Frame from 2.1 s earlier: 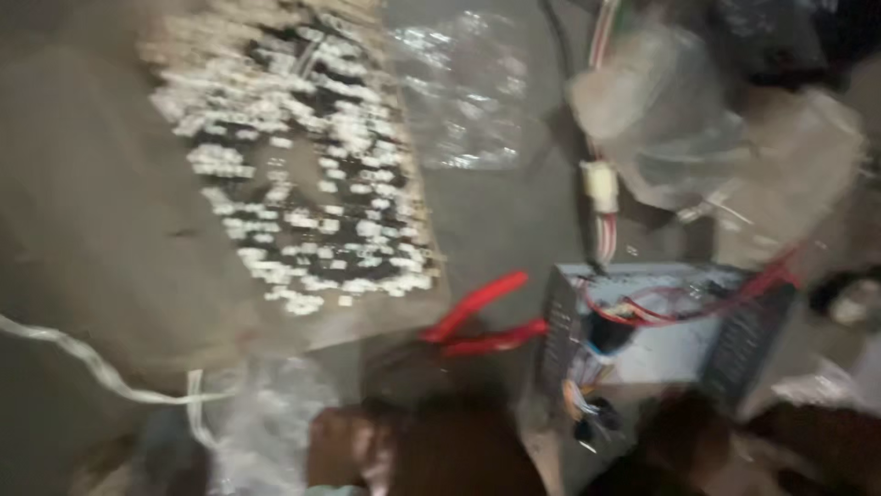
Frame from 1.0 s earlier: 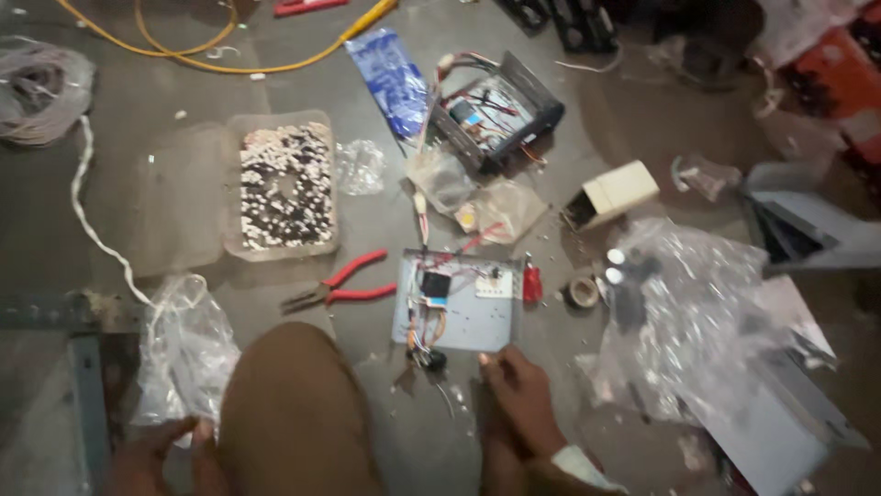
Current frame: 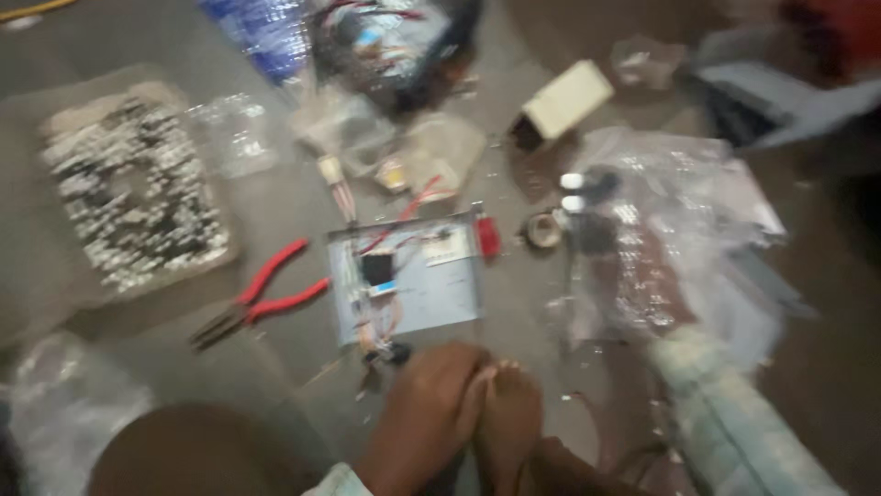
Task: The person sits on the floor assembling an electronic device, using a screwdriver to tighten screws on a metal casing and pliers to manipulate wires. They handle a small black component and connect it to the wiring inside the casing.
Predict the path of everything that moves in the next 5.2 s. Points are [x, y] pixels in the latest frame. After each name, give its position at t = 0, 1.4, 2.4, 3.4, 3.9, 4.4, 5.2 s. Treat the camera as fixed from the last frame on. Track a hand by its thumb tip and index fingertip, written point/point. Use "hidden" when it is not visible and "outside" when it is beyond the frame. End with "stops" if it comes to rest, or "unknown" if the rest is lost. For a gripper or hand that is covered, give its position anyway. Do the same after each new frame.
small black plastic plate: hidden [382, 385] [361, 389] [323, 343] [298, 347] [324, 345] [360, 343]
large clear plastic bag with black parts: [654, 234] [628, 225] stops
wired potentiometer controls: [385, 357] [385, 357] [385, 357] [375, 350] [370, 346] [367, 343] hidden
left hand: [481, 380]/[478, 363] [349, 433]/[346, 378] [353, 417]/[340, 372] [316, 361]/[306, 321] [300, 367]/[287, 329] [387, 408]/[398, 344] [349, 360]/[296, 310]
right hand: [524, 297]/[528, 272] [401, 403]/[388, 354] [386, 406]/[368, 367] [356, 344]/[345, 317] [372, 353]/[386, 328] [396, 360]/[377, 334] [395, 350]/[379, 334]

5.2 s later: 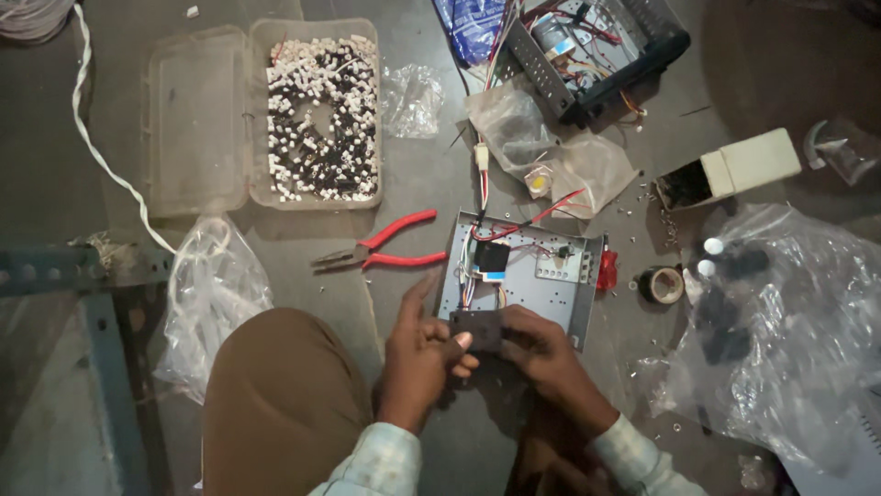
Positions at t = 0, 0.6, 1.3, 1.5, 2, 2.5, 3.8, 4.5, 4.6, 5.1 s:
small black plastic plate: [475, 331] [482, 328] [485, 327] [488, 328] [482, 324] [486, 326] [500, 324] stops
left hand: [465, 342]/[431, 278] [472, 335]/[456, 313] [470, 332]/[459, 306] [477, 328]/[472, 313] [477, 320]/[468, 315] [483, 323]/[469, 315] [501, 324]/[480, 317] [501, 329]/[482, 324] [499, 330]/[483, 326] [494, 327]/[478, 325]
right hand: [501, 351]/[491, 330] [508, 347]/[496, 331] [508, 338]/[500, 318] [512, 334]/[506, 318] [510, 334]/[504, 308] [512, 333]/[504, 313] [543, 272]/[540, 265] [621, 312]/[621, 306] [673, 305]/[673, 299] [697, 233]/[706, 221]

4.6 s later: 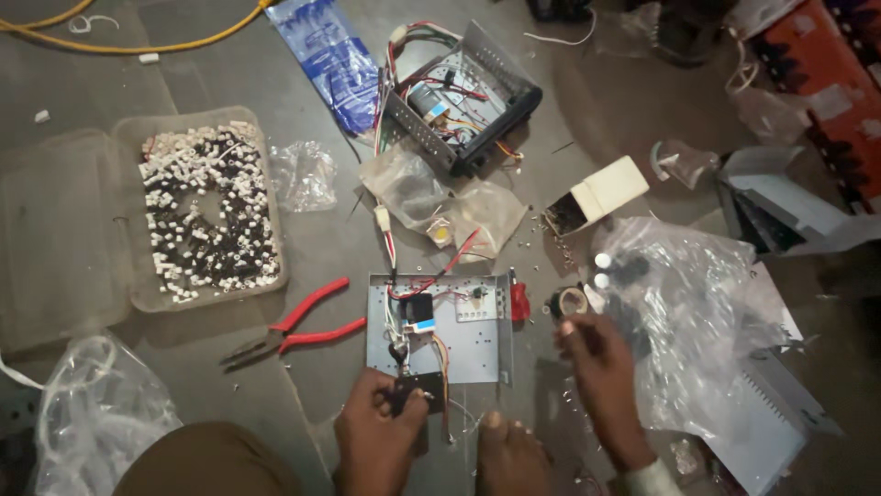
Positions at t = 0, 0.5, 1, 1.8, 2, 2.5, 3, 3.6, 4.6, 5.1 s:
left hand: [419, 395]/[402, 396] [413, 395]/[397, 397] [418, 395]/[400, 396] [422, 391]/[405, 395] [419, 394]/[404, 395] [416, 395]/[402, 394] [413, 394]/[401, 396] [421, 394]/[402, 405] [414, 394]/[395, 413] [410, 385]/[392, 398]
right hand: [565, 331]/[564, 324] [570, 258]/[575, 246] [555, 263]/[562, 245] [443, 412]/[440, 399] [439, 406]/[432, 393] [432, 410]/[439, 392] [432, 411]/[428, 390] [439, 411]/[433, 399] [431, 415]/[441, 390] [429, 411]/[433, 387]

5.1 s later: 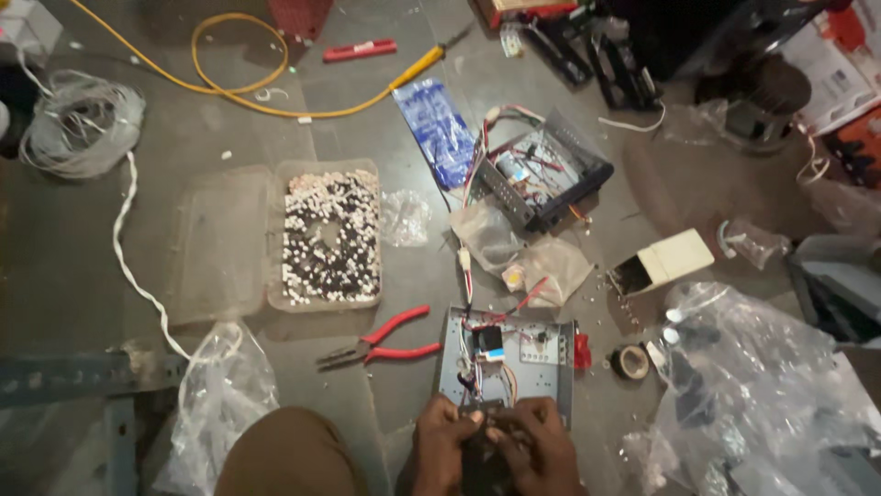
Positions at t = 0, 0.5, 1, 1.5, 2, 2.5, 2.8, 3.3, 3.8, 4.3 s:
small black plastic plate: [482, 417] [485, 421] [486, 420] [484, 422] [486, 423] [490, 424] [501, 431] [504, 433] [506, 437] [510, 428]
wired potentiometer controls: [467, 380] [467, 387] [469, 385] [466, 385] [466, 386] [470, 388] [481, 394] [483, 390] stops
left hand: [477, 415]/[460, 424] [480, 421]/[459, 436] [481, 421]/[461, 433] [480, 419]/[462, 429] [481, 421]/[463, 432] [487, 425]/[467, 434] [499, 448]/[485, 438] [501, 451]/[492, 438] [488, 455]/[491, 440] [498, 449]/[497, 425]
right hand: [495, 437]/[500, 416] [497, 440]/[509, 430] [498, 439]/[507, 425] [496, 443]/[505, 430] [500, 445]/[504, 427] [504, 448]/[506, 426] [515, 449]/[515, 426] [526, 466]/[520, 434] [517, 462]/[521, 455] [521, 436]/[523, 445]

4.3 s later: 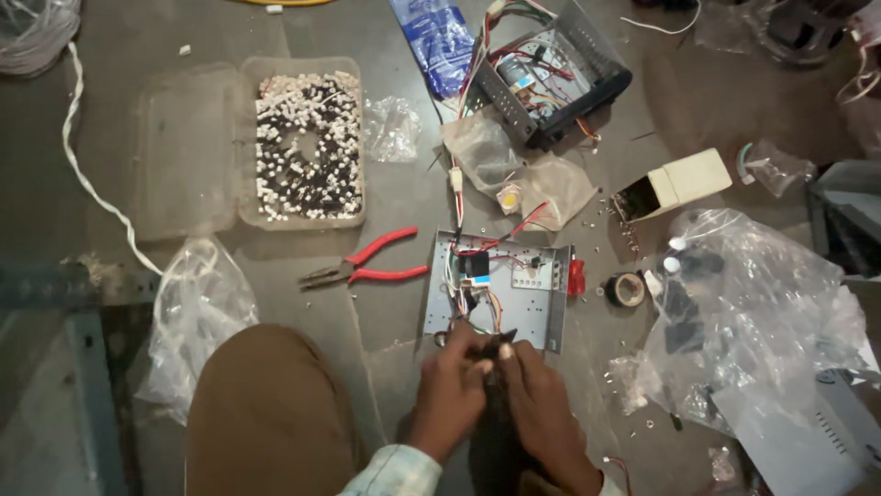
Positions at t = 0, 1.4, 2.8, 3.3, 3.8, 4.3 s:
small black plastic plate: [494, 344] [477, 331] [463, 320] [466, 321] [484, 335] [498, 339]
wired potentiometer controls: [469, 303] [483, 300] [468, 306] [471, 317] [497, 316] [499, 314]
left hand: [480, 364]/[480, 341] [452, 336]/[460, 319] [441, 334]/[441, 309] [441, 342]/[445, 310] [467, 355]/[470, 335] [480, 353]/[489, 326]
right hand: [505, 352]/[507, 361] [488, 356]/[491, 304] [461, 348]/[478, 307] [473, 351]/[475, 301] [487, 363]/[484, 316] [535, 253]/[538, 246]

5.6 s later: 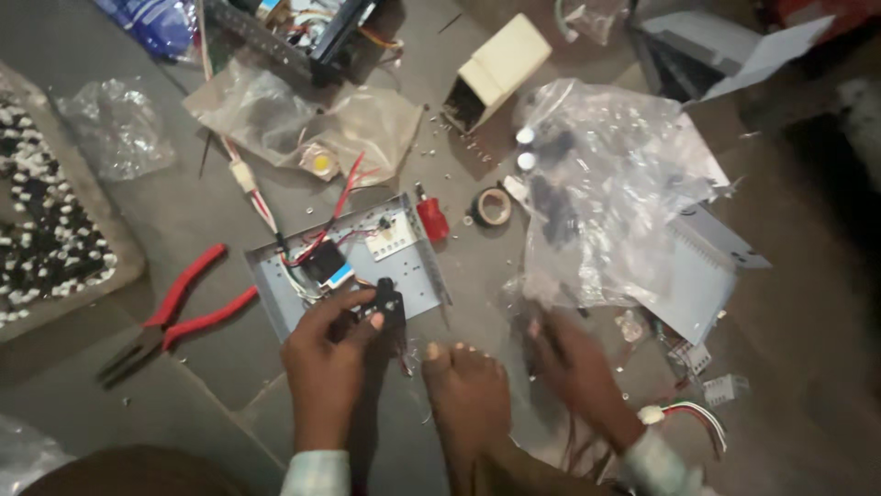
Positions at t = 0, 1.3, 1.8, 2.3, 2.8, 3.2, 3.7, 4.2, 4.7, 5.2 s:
small black plastic plate: [384, 311] [375, 318] [368, 315] [367, 324] [351, 324] [348, 321] [355, 328] [367, 307] [360, 294] [365, 299]
large clear plastic bag with black parts: [613, 193] [605, 114] [623, 120] [608, 133] stops
wired potentiometer controls: [385, 291] [375, 292] [371, 289] [368, 300] [357, 297] [354, 296] [361, 298] [364, 283] [367, 267] [366, 266]
left hand: [376, 324]/[363, 297] [373, 330]/[365, 304] [361, 344]/[348, 314] [367, 349]/[348, 298] [361, 347]/[340, 296] [361, 344]/[340, 295] [347, 317]/[352, 300] [357, 307]/[351, 291] [344, 296]/[345, 279] [338, 296]/[340, 279]
right hand: [538, 335]/[543, 333] [547, 178]/[553, 171] [564, 200]/[577, 176] [405, 343]/[402, 328] [375, 324]/[371, 311] [370, 334]/[360, 318] [372, 347]/[355, 329] [369, 341]/[368, 324] [365, 334]/[365, 306] [372, 327]/[371, 312]

